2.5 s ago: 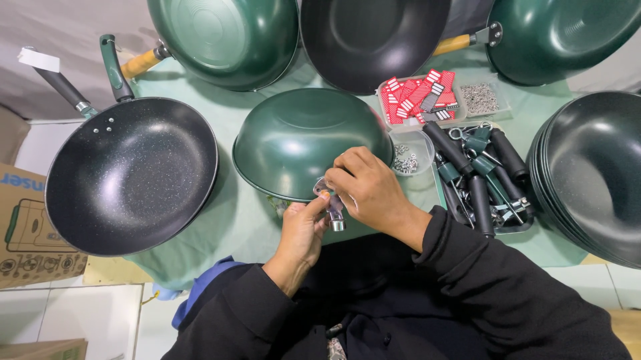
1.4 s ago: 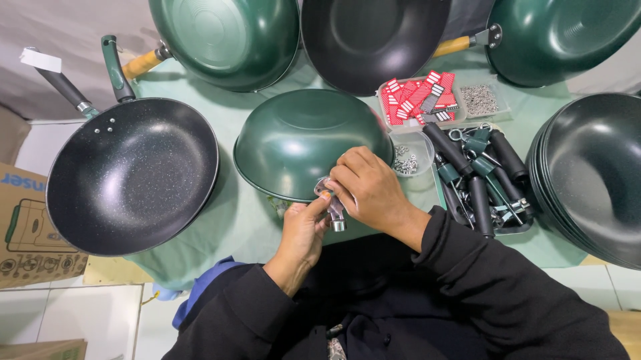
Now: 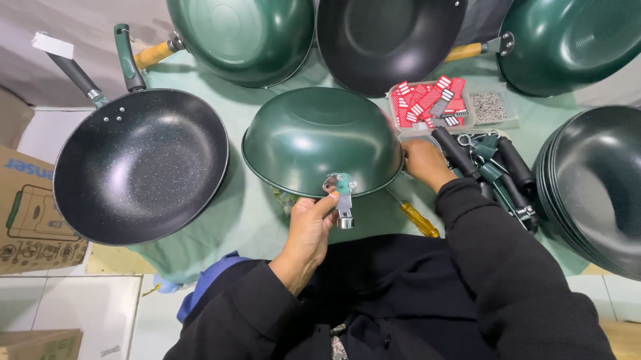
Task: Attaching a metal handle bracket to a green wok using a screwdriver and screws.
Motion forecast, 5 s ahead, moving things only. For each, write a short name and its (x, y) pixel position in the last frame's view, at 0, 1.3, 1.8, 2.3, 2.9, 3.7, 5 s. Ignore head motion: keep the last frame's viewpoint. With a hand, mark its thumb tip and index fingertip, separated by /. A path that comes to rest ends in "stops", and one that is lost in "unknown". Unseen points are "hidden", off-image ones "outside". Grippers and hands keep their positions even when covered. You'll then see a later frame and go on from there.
left hand: (341, 197)/(336, 189) (330, 192)/(324, 188) stops
right hand: (402, 158)/(402, 155) (411, 145)/(410, 146) (401, 205)/(393, 207) (339, 230)/(349, 227) (329, 220)/(331, 204) (327, 198)/(326, 185) (332, 189)/(329, 185)

